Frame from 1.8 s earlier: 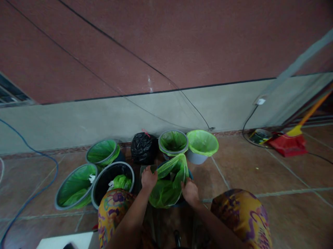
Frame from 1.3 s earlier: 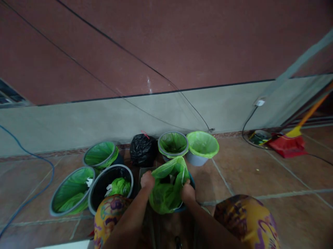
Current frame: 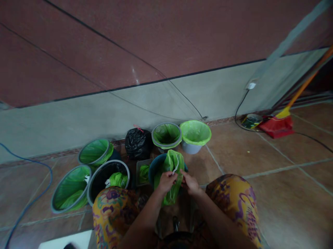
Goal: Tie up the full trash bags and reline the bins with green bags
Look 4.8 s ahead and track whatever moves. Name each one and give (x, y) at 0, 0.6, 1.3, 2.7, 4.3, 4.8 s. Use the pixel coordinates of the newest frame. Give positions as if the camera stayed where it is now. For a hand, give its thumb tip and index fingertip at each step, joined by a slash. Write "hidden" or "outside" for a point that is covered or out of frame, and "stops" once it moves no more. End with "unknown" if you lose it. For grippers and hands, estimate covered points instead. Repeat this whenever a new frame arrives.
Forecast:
filled green trash bag with white drawstring: (171, 177) (175, 182) (173, 183) (170, 171) (167, 166) (169, 169)
left hand: (177, 174)/(177, 178) (176, 170)/(178, 173) (178, 177)/(180, 175) (167, 134)/(167, 128) (166, 144)/(168, 151) (166, 154)/(169, 152)
right hand: (182, 171)/(182, 174) (190, 174)/(188, 174) (187, 178)/(185, 179) unknown

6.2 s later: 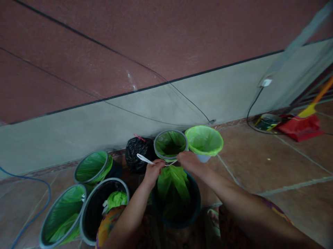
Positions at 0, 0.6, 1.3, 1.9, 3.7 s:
filled green trash bag with white drawstring: (174, 190) (175, 190) (174, 191) (176, 192) (169, 201)
left hand: (165, 163)/(165, 168) (172, 163)/(173, 167) (170, 166)/(168, 165) (166, 164)/(169, 164) (170, 171)/(171, 173)
right hand: (180, 161)/(179, 163) (167, 155)/(162, 151) (172, 169)/(171, 170) (171, 166)/(170, 171) (172, 180)/(167, 180)

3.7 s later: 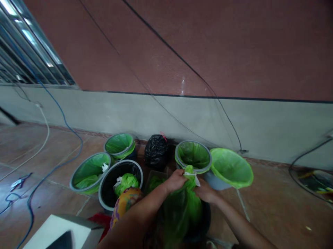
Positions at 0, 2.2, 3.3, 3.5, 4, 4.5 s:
filled green trash bag with white drawstring: (183, 206) (145, 156) (146, 160) stops
left hand: (192, 179)/(192, 181) (130, 156)/(130, 152) (115, 197)/(115, 193) (117, 204)/(118, 199) (112, 219)/(117, 217) (112, 229)/(115, 226)
right hand: (191, 188)/(185, 185) (157, 165)/(159, 159) (156, 203)/(154, 200) (169, 217)/(167, 210) unknown

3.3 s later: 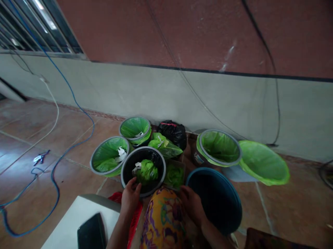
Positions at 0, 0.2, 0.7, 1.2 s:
left hand: (140, 184)/(138, 178) (143, 191)/(142, 186) (141, 206)/(143, 203) (144, 217)/(145, 213)
right hand: (183, 192)/(179, 189) (196, 207)/(191, 199) unknown

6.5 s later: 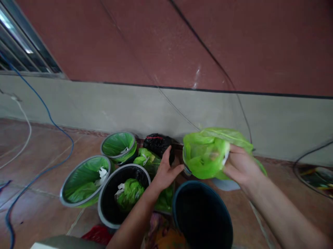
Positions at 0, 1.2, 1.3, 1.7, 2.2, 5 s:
empty green bin liner: (213, 152) (246, 224) (249, 234) (247, 226) (252, 213) (200, 211)
left hand: (181, 168)/(171, 149) (190, 208)/(183, 193) (190, 218)/(185, 197) (163, 204)/(169, 194) (167, 208)/(174, 198) (194, 197)/(193, 201)
right hand: (216, 145)/(208, 146) (305, 243)/(294, 220) outside/(283, 231) outside/(328, 246) outside (214, 209)/(209, 203)

